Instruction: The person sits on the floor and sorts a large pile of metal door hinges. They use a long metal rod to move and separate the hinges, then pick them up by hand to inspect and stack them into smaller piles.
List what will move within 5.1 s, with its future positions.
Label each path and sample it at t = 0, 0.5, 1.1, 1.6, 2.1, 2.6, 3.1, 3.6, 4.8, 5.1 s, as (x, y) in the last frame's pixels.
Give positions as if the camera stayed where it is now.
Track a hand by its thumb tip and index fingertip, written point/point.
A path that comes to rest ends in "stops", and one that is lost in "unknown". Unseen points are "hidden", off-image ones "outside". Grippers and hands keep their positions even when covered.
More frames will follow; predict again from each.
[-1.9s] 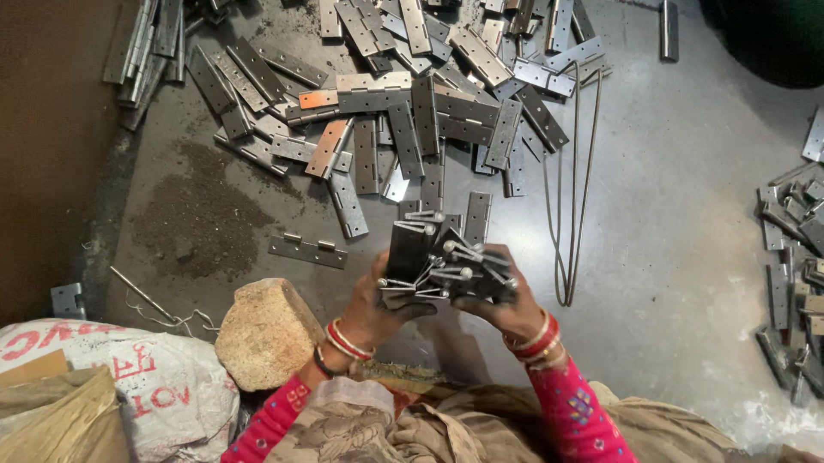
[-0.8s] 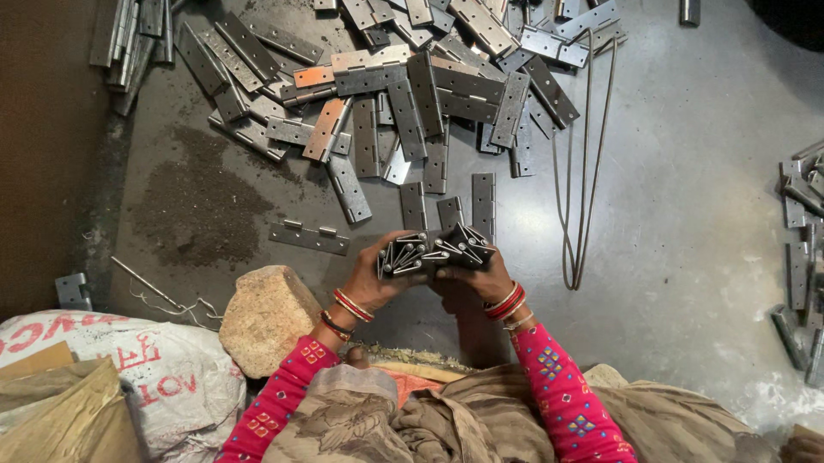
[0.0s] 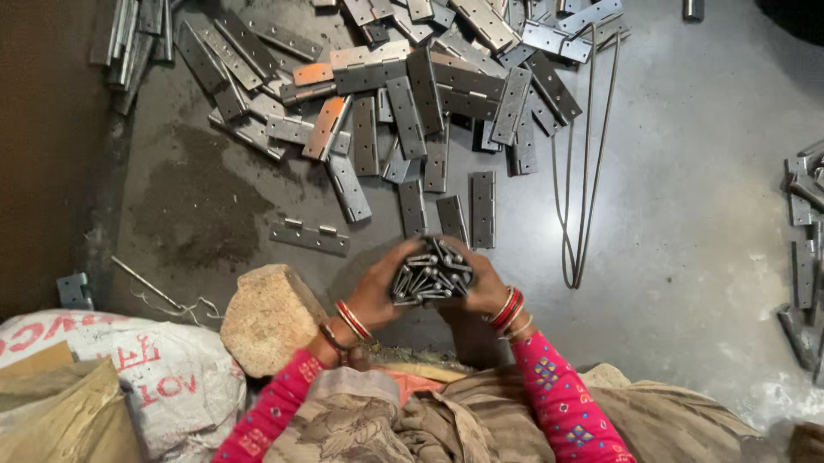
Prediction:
bundle of steel hinges: (431, 271) (428, 252) (492, 278) outside outside hidden hidden hidden hidden hidden
small stack of steel hinges: hidden hidden hidden hidden hidden hidden hidden (412, 173) (406, 228) (405, 230)
folded steel hinge: (483, 208) (483, 208) (483, 208) (483, 208) (483, 208) (483, 208) (495, 204) (467, 196) stops
left hand: (422, 298)/(423, 241) (421, 282)/(413, 238) (485, 293)/(473, 264) (469, 316)/(483, 285) (439, 311)/(447, 283) (459, 287)/(460, 262) (467, 255)/(472, 250) (406, 175)/(406, 155) (421, 214)/(422, 212) (401, 208)/(416, 211)
right hand: (426, 303)/(430, 234) (427, 276)/(431, 243) (521, 275)/(478, 249) outside outside (548, 229)/(568, 215) (499, 224)/(515, 218) (470, 158)/(497, 135) (560, 111)/(570, 103) (502, 170)/(509, 171)

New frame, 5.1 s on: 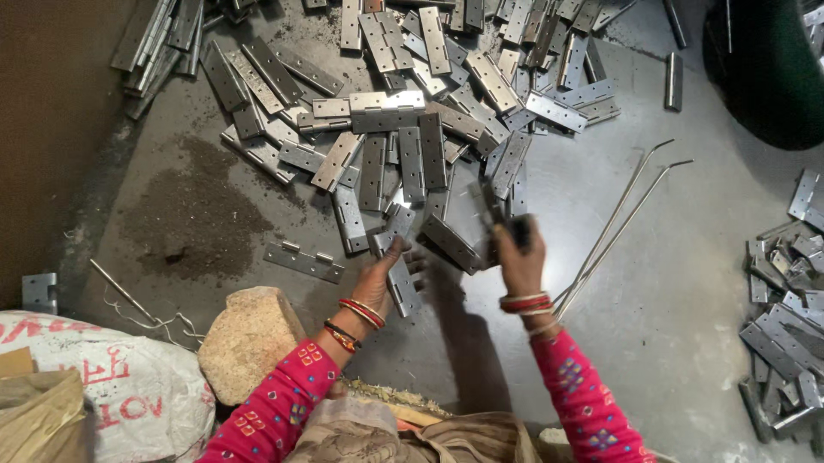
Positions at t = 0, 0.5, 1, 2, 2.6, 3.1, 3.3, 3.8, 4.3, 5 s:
small stack of steel hinges: (397, 268) (368, 278) (348, 280) (425, 331) (417, 335) (396, 329) (395, 328) (400, 325) (408, 333) (391, 341)
copper-tinted steel hinge: hidden hidden hidden hidden hidden (494, 125) (494, 185) (411, 308) (433, 308) (441, 298)
left hand: (397, 246)/(409, 251) (372, 255)/(373, 252) (351, 256)/(353, 257) (444, 322)/(441, 314) (428, 315)/(425, 314) (405, 310)/(406, 309) (403, 309)/(404, 302) (417, 319)/(419, 313) (428, 334)/(425, 320) (409, 336)/(407, 323)
right hand: (497, 225)/(503, 226) (388, 112)/(380, 75) (392, 140)/(394, 133) (463, 332)/(458, 322) (475, 275)/(500, 252) (496, 144)/(508, 142) (510, 193)/(508, 195) (425, 348)/(430, 341) (442, 324)/(440, 305) (432, 321)/(429, 302)

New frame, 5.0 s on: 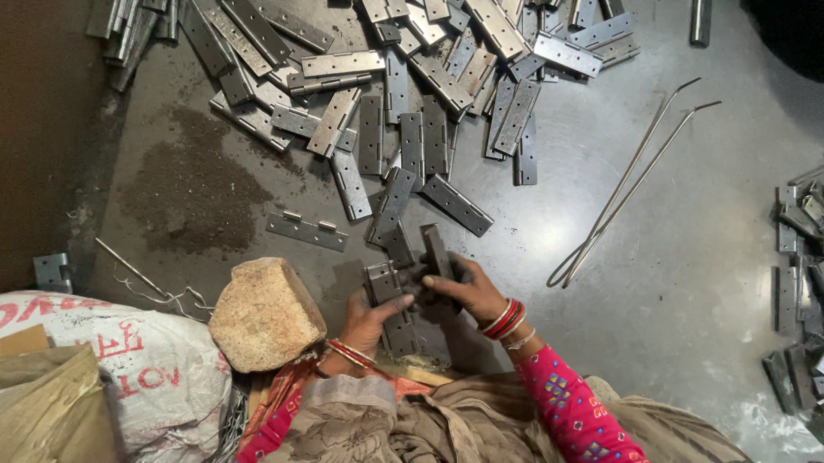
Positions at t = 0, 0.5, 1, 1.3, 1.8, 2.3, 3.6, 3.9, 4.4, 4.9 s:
small stack of steel hinges: (390, 306) (389, 304) (395, 283) (444, 273) (810, 303) hidden hidden hidden hidden hidden
left hand: (407, 301)/(405, 288) (392, 286)/(391, 282) (407, 275)/(406, 267) (415, 254)/(394, 238) (425, 251)/(402, 207) (409, 252)/(394, 220) (382, 160)/(355, 119) (403, 190)/(368, 151) (402, 185)/(386, 172) (408, 196)/(394, 173)
right hand: (430, 285)/(427, 266) (436, 262)/(428, 271) (397, 309)/(403, 266) (433, 278)/(430, 266) outside/(812, 305) (536, 227)/(556, 204) (428, 167)/(464, 165) (425, 167)/(456, 163) (424, 163)/(439, 162) (433, 176)/(439, 170)

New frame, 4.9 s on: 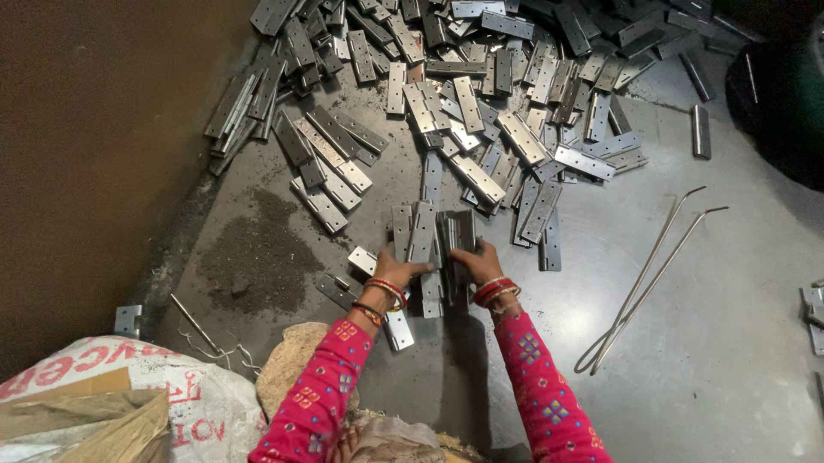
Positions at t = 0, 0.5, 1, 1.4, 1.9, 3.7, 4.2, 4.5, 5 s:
bundle of steel hinges: (435, 247) (477, 248) (465, 297) (489, 303) (475, 305) outside hidden hidden hidden
left hand: (431, 267)/(419, 248) (463, 296)/(446, 250) (449, 315)/(455, 275) (475, 329)/(483, 282) (468, 333)/(466, 295) (377, 329)/(403, 315) (410, 313)/(417, 293) (381, 289)/(397, 282) (351, 214)/(337, 204)
right hand: (454, 251)/(459, 246) (485, 285)/(494, 250) (464, 314)/(467, 282) (486, 334)/(496, 289) (469, 328)/(478, 298) (630, 317)/(652, 299) (531, 324)/(543, 303) (521, 332)/(532, 307) (461, 286)/(468, 269)

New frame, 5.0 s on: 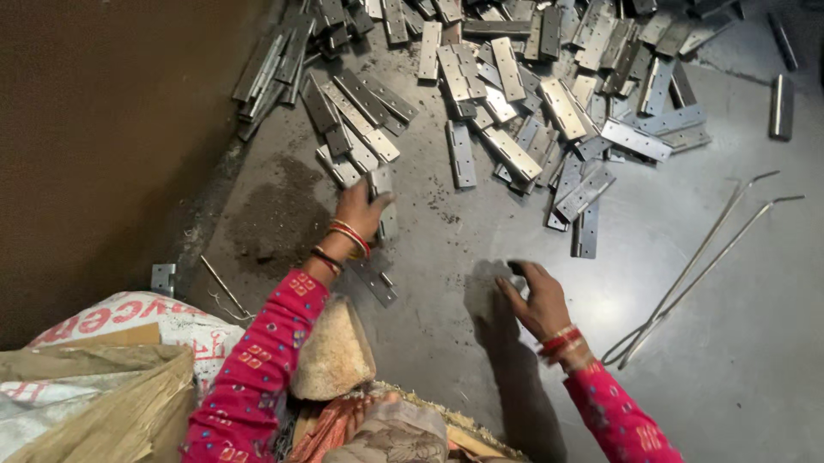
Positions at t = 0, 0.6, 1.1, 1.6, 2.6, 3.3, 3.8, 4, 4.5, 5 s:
bundle of steel hinges: hidden (358, 97) (417, 175) (456, 240) (438, 247) (430, 246) (438, 259) (438, 271) (453, 274) (480, 340)
left hand: (391, 194)/(378, 183) (368, 120)/(335, 97) (422, 200)/(379, 169) (441, 253)/(424, 239) (375, 250)/(365, 225) (427, 261)/(405, 250) (437, 276)/(414, 249) (438, 286)/(407, 248) (456, 299)/(446, 271) (473, 342)/(484, 310)
right hand: (502, 281)/(511, 263) (375, 106)/(390, 83) (450, 173)/(459, 158) (515, 260)/(534, 247) (484, 272)/(511, 260) (435, 232)/(461, 221) (447, 253)/(454, 245) (449, 269)/(456, 255) (469, 295)/(476, 269) (481, 360)/(495, 308)

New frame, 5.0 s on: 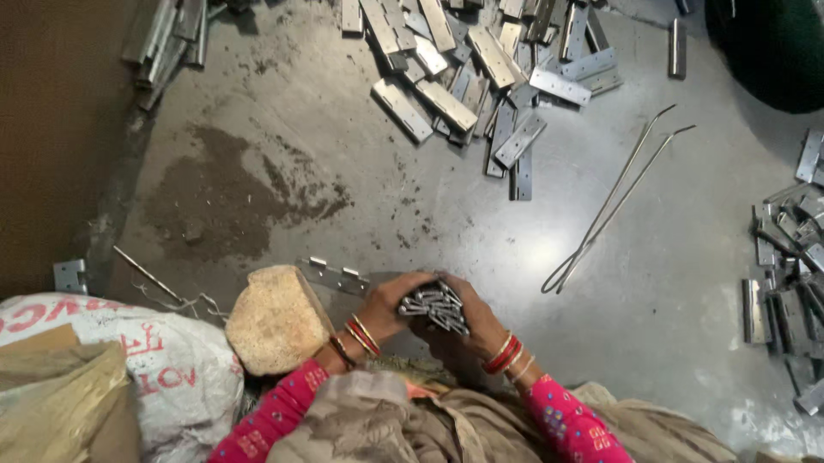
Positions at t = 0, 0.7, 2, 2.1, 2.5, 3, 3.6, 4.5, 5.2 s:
bundle of steel hinges: (434, 305) (461, 320) (634, 294) (702, 296) outside hidden hidden hidden hidden
single dark hinge leaf: (335, 275) (335, 275) hidden hidden hidden (365, 289) (457, 341) (498, 271) (466, 273)
left hand: (427, 308)/(433, 274) (447, 335)/(445, 277) (458, 314)/(468, 272) (442, 305)/(453, 268) (392, 287)/(402, 261) (336, 279)/(347, 272) (422, 349)/(434, 339) (471, 281)/(473, 275) (435, 290)/(435, 276)
right hand: (437, 324)/(444, 270) (460, 338)/(464, 285) (670, 302)/(649, 280) (769, 314)/(750, 296) (823, 284)/(822, 294) (588, 269)/(617, 248) (570, 263)/(594, 242) (565, 267)/(589, 244) (559, 272)/(575, 250)

